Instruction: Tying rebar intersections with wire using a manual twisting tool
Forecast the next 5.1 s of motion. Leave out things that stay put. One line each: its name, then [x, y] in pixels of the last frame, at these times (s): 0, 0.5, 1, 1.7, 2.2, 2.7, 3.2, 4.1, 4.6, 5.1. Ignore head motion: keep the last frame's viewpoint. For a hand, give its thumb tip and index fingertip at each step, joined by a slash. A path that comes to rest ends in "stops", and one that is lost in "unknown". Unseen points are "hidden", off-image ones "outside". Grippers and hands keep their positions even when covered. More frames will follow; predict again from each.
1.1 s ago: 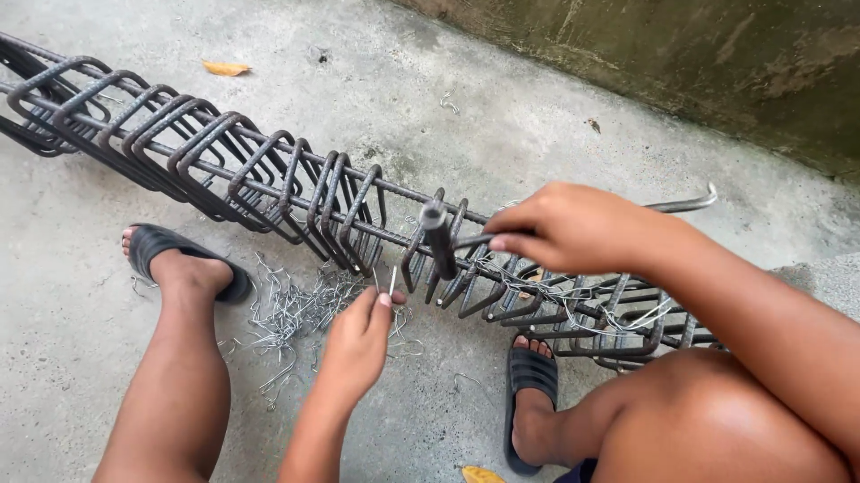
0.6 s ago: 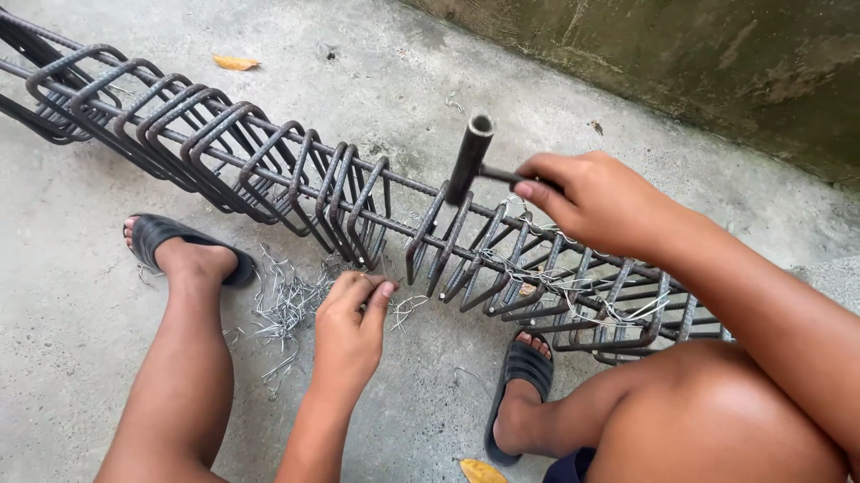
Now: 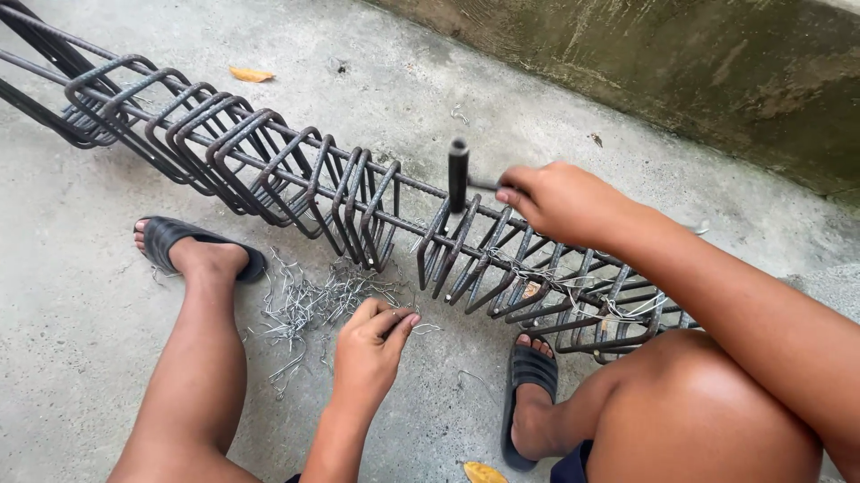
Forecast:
T-handled metal wire twisting hook: [484, 185] [490, 176] [494, 171] [531, 140] [512, 161] [521, 151] [564, 143] [591, 161] [712, 146] [613, 183]
short piece of silver tie wire: [421, 323] [439, 324] [448, 316] [453, 284] hidden hidden hidden [464, 218] [446, 198] [447, 195]
left hand: [412, 319]/[410, 317] [432, 322]/[431, 319] [437, 317]/[436, 310] [449, 280]/[447, 276] [455, 257]/[454, 256] [450, 258]/[450, 257] [443, 204]/[442, 195] [458, 224]/[450, 201] [445, 211]/[441, 201] [445, 208]/[444, 207]
right hand: [504, 196]/[515, 201] [509, 183]/[516, 185] [513, 182]/[517, 186] [560, 159]/[549, 183] [531, 172]/[537, 176] [539, 168]/[540, 171] [588, 162]/[583, 162] [605, 187]/[609, 203] [764, 154]/[700, 180] [648, 136]/[611, 206]

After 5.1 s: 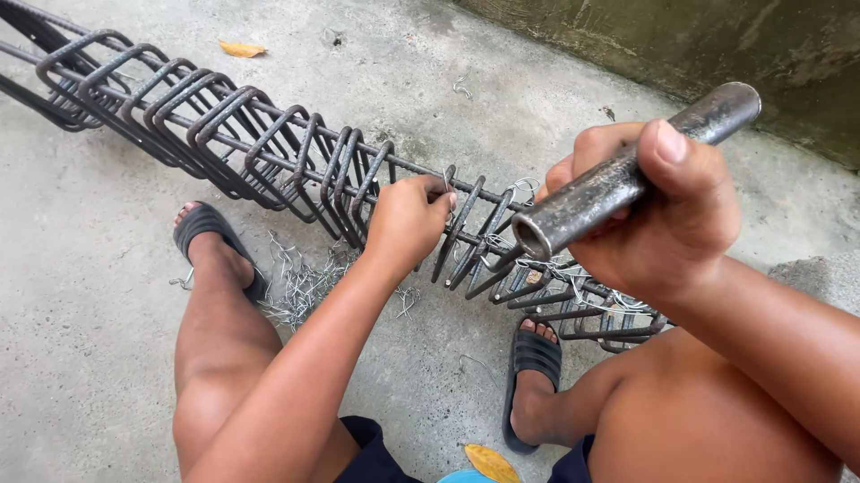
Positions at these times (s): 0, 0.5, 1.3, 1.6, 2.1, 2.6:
T-handled metal wire twisting hook: [625, 188] [578, 153] [542, 141] [550, 124] [543, 135] [604, 166]
short piece of silver tie wire: [449, 186] [451, 190] [460, 237] [460, 235] [471, 239] [467, 232]
left hand: [446, 201]/[446, 200] [448, 202]/[448, 201] [451, 232]/[452, 226] [454, 244]/[458, 241] [470, 241]/[461, 240] [458, 228]/[453, 220]
right hand: [667, 136]/[622, 212] [619, 95]/[572, 175] outside/[642, 63] outside/[640, 40] outside/[638, 66] [720, 69]/[599, 132]

